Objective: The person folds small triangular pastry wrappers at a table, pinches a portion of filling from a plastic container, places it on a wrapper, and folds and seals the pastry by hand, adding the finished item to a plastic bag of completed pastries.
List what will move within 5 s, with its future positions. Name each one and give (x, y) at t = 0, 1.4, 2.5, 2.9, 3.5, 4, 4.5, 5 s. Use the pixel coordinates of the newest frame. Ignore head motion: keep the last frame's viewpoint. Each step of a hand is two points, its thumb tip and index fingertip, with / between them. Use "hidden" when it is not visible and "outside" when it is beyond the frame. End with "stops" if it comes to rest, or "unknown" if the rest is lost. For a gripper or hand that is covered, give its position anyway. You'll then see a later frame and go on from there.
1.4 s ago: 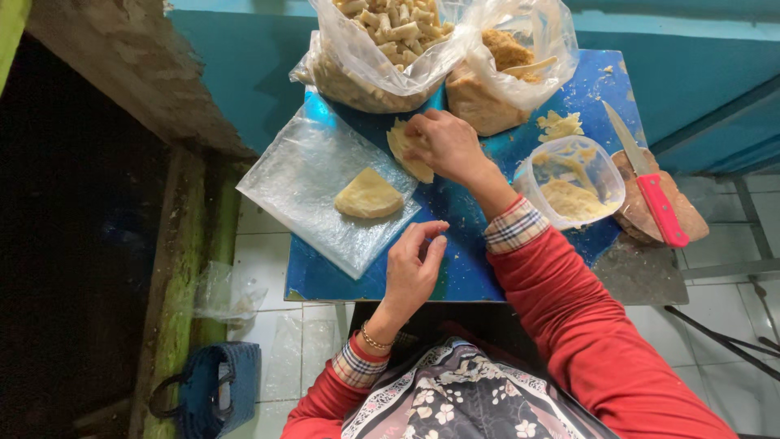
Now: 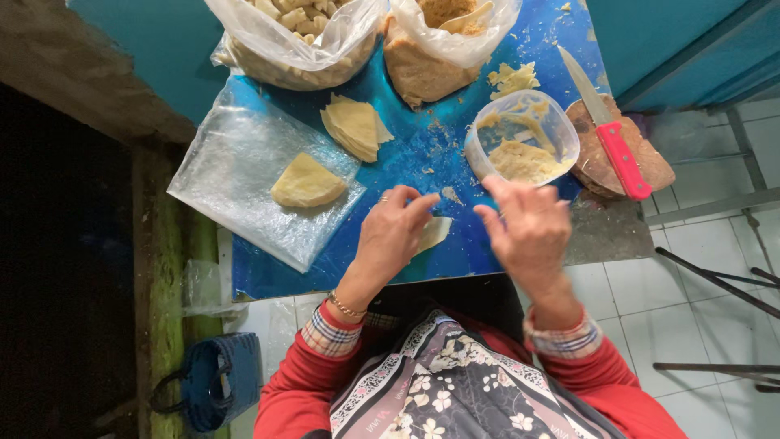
pale triangular pastry wrapper: (433, 232) (430, 235) (422, 230) (444, 245) (431, 252) (434, 263) (441, 274) (438, 268)
left hand: (428, 217)/(433, 199) (413, 247)/(417, 244) (411, 247)/(404, 225) (432, 255)/(429, 243) (430, 260)/(430, 253) (430, 270)/(429, 265) (429, 273)/(433, 267) (431, 275)/(424, 267)
right hand: (478, 214)/(489, 187) (456, 231)/(427, 214) (429, 240)/(431, 232) (449, 234)/(443, 234) (439, 257)/(441, 247) (441, 265)/(443, 254) stops

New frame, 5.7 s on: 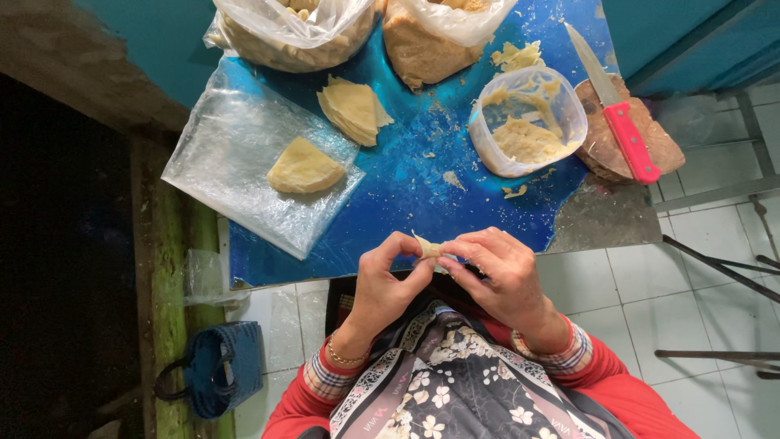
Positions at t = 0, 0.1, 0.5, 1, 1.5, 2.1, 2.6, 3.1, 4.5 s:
pale triangular pastry wrapper: (430, 250) (431, 252) (438, 263) (439, 265) (442, 267) (438, 252) stops
left hand: (431, 259)/(418, 253) (433, 259)/(424, 254) (434, 268)/(428, 262) (434, 270)/(431, 263) (434, 271)/(433, 265) (430, 259)/(428, 250) (431, 246)/(434, 242) (435, 255)/(434, 248) (432, 248)/(426, 244)

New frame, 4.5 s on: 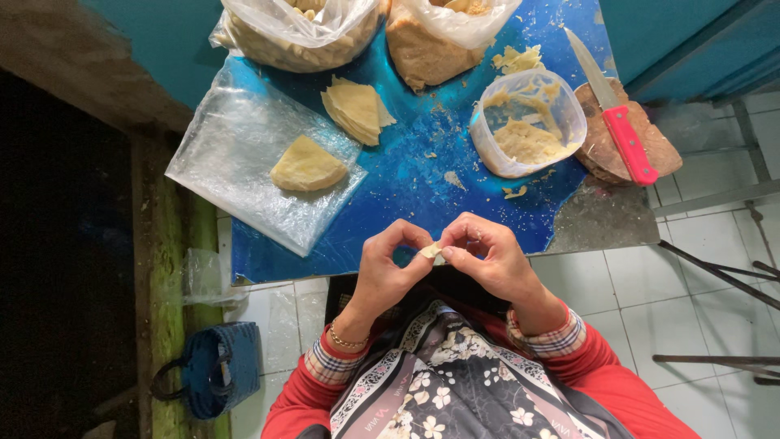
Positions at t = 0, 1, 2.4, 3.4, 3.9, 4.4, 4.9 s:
pale triangular pastry wrapper: (434, 252) (433, 245) (436, 253) (435, 226) stops
left hand: (432, 248)/(426, 244) (428, 243)/(421, 240) (421, 234)/(427, 253) (426, 260)/(421, 249) (430, 268)/(426, 244) stops
right hand: (448, 252)/(446, 248) (445, 243)/(446, 234) (454, 251)/(449, 247) (467, 251)/(450, 236) (519, 176)/(533, 165) (469, 222)/(436, 205) (524, 91)/(519, 70)

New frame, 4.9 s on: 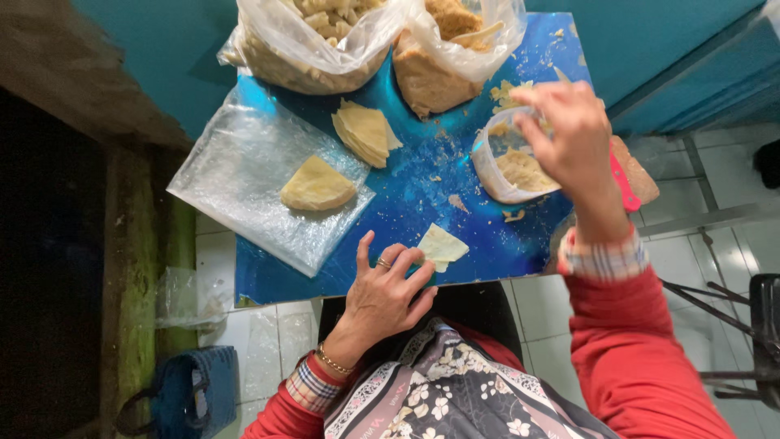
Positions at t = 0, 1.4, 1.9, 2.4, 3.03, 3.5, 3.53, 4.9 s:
small pale plastic spoon: (474, 37) (484, 167) (445, 246) (444, 247) (477, 159) (461, 37) (468, 38) (468, 38)
left hand: (433, 289)/(429, 269) (417, 275)/(421, 271) (415, 267)/(419, 266) (428, 275)/(433, 260) (407, 267)/(399, 257) (418, 262)/(407, 259) (418, 261)/(407, 259) (411, 263)/(404, 255)
right hand: (520, 122)/(516, 102) (512, 153)/(510, 155) (468, 243)/(464, 233) (469, 244)/(464, 232) (511, 155)/(501, 155) (464, 37)/(478, 24) (465, 62)/(478, 52) (440, 273)/(438, 258)

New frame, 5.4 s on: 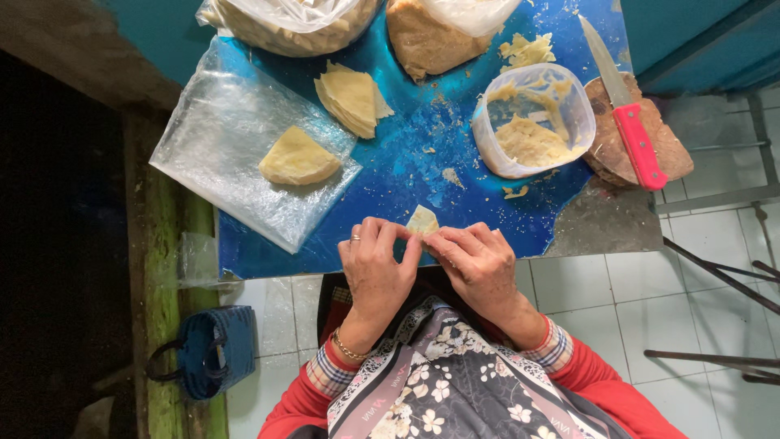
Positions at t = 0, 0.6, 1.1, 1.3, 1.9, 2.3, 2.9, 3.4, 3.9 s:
left hand: (416, 237)/(405, 238) (409, 231)/(403, 231) (409, 235)/(395, 230) (413, 238)/(408, 231) (420, 235)/(416, 232) (420, 230)/(416, 230) (421, 225)/(415, 224) (421, 223)/(415, 224) (416, 220)/(417, 217)
right hand: (432, 250)/(431, 237) (428, 248)/(426, 235) (425, 251)/(424, 238) (429, 247)/(423, 236) (426, 230)/(432, 222) (430, 237)/(430, 229) (430, 232)/(434, 225) (431, 236)/(433, 225) (430, 229)/(431, 215)

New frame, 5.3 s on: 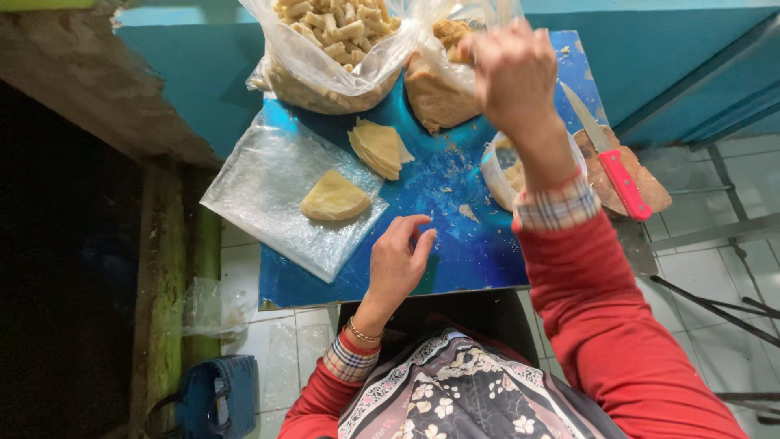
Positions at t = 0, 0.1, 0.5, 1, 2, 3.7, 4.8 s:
pale triangular pastry wrapper: (458, 52) (450, 14) hidden hidden hidden hidden hidden
pale triangular pastry wrapper: hidden hidden hidden (374, 140) (398, 141) (454, 244) (451, 242)
left hand: (432, 231)/(427, 219) (433, 231)/(429, 221) (438, 233)/(435, 228) (437, 231)/(436, 229) (400, 212)/(399, 197) (423, 247)/(431, 235) (446, 250)/(444, 237)
right hand: (483, 57)/(471, 59) (463, 4)/(459, 5) (382, 105)/(383, 99) (377, 149)/(380, 137) (418, 130)/(412, 132) (376, 13)/(375, 4) (478, 234)/(480, 214)

